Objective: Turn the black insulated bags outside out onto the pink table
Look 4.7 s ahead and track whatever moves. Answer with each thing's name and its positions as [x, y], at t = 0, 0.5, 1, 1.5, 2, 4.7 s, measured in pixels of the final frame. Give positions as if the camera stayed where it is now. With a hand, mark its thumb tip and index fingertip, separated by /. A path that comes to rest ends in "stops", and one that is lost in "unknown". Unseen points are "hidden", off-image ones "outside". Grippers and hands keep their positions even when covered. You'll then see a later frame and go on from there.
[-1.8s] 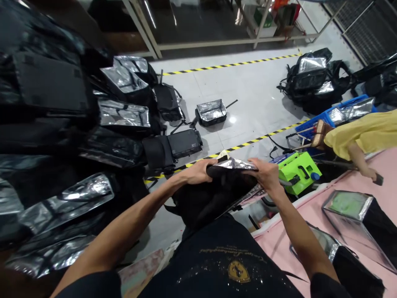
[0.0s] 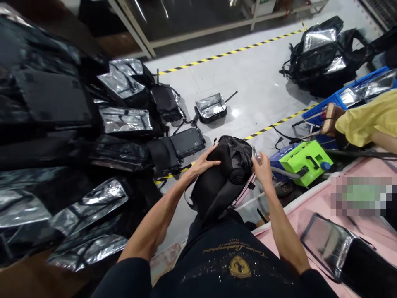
black insulated bag with silver lining: [223, 178] [225, 176] [226, 180] [235, 189] [235, 184] [292, 252]
left hand: [221, 162]/[218, 144] [217, 160]/[216, 150] [208, 163]/[210, 159] [228, 188]/[224, 161] [222, 164]/[223, 158] [245, 232]/[233, 214]
right hand: [253, 157]/[257, 152] [249, 162]/[249, 156] [257, 162]/[251, 168] [262, 160]/[263, 157] [250, 150]/[250, 159] [372, 226]/[354, 234]

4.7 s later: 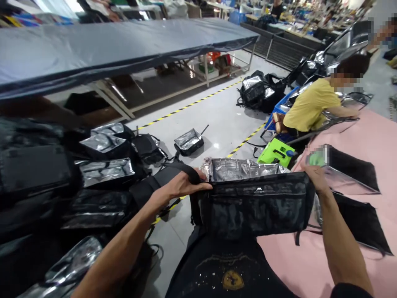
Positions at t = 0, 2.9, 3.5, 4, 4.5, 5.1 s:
black insulated bag with silver lining: [354, 220] [354, 220] [354, 220] [321, 238] [295, 230] [239, 211]
left hand: [210, 186]/[204, 185] [179, 224]/[180, 209] [220, 214]/[225, 209] [220, 222]/[224, 216] [234, 212]/[238, 198] [206, 196]/[209, 174]

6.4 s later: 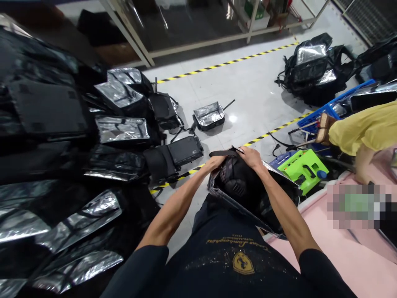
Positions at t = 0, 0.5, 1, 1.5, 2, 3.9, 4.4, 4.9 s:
black insulated bag with silver lining: [251, 189] [250, 188] [246, 192] [233, 226] [227, 242] [230, 172] [217, 172] [230, 200]
left hand: [228, 152]/[227, 155] [228, 155]/[229, 157] [224, 158]/[226, 157] [257, 197]/[251, 170] [221, 221]/[222, 210] unknown
right hand: [238, 151]/[240, 154] [238, 153]/[239, 153] [277, 194]/[288, 183] [284, 223]/[287, 199] [265, 235]/[262, 214] [234, 187]/[248, 173] [238, 173]/[240, 160] unknown

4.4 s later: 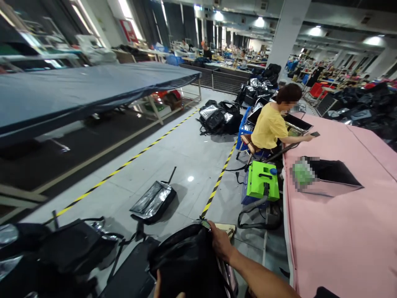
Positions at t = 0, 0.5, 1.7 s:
black insulated bag with silver lining: [186, 265] [214, 286] [224, 270]

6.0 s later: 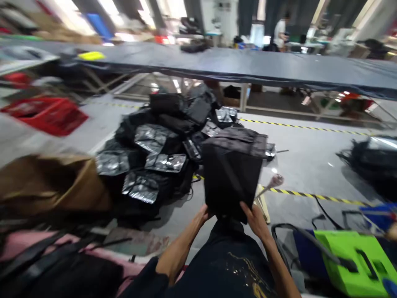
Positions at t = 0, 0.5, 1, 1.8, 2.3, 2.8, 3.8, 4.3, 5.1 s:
black insulated bag with silver lining: [233, 174] [210, 152] [113, 118] hidden hidden hidden hidden hidden hidden
black insulated bag with silver lining: hidden hidden hidden outside outside [327, 269] [279, 201] [273, 178] [271, 188]
right hand: [240, 202]/[237, 204] [257, 218]/[256, 215] [287, 253]/[285, 251] outside unknown

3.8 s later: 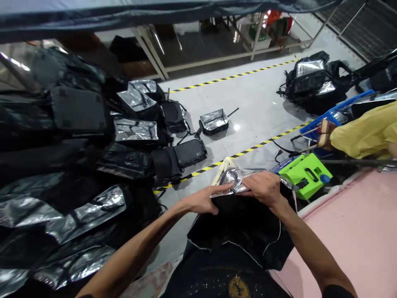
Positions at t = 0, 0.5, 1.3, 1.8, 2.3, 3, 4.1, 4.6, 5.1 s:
black insulated bag with silver lining: [242, 217] [229, 180] [234, 182] [234, 181] [235, 189] [253, 214] [230, 184] [229, 177] [234, 187]
left hand: [215, 207]/[229, 188] [218, 163]/[216, 169] [225, 152]/[226, 156] [216, 166]/[211, 159] [206, 181]/[208, 176] [234, 204]/[234, 176] [230, 165]/[230, 165] [234, 158]/[233, 154] [227, 166]/[228, 161]
right hand: [234, 189]/[247, 186] [219, 148]/[231, 155] [232, 139]/[235, 153] [239, 137]/[243, 151] [242, 177]/[243, 152] [258, 207]/[252, 197] [241, 156]/[245, 162] unknown

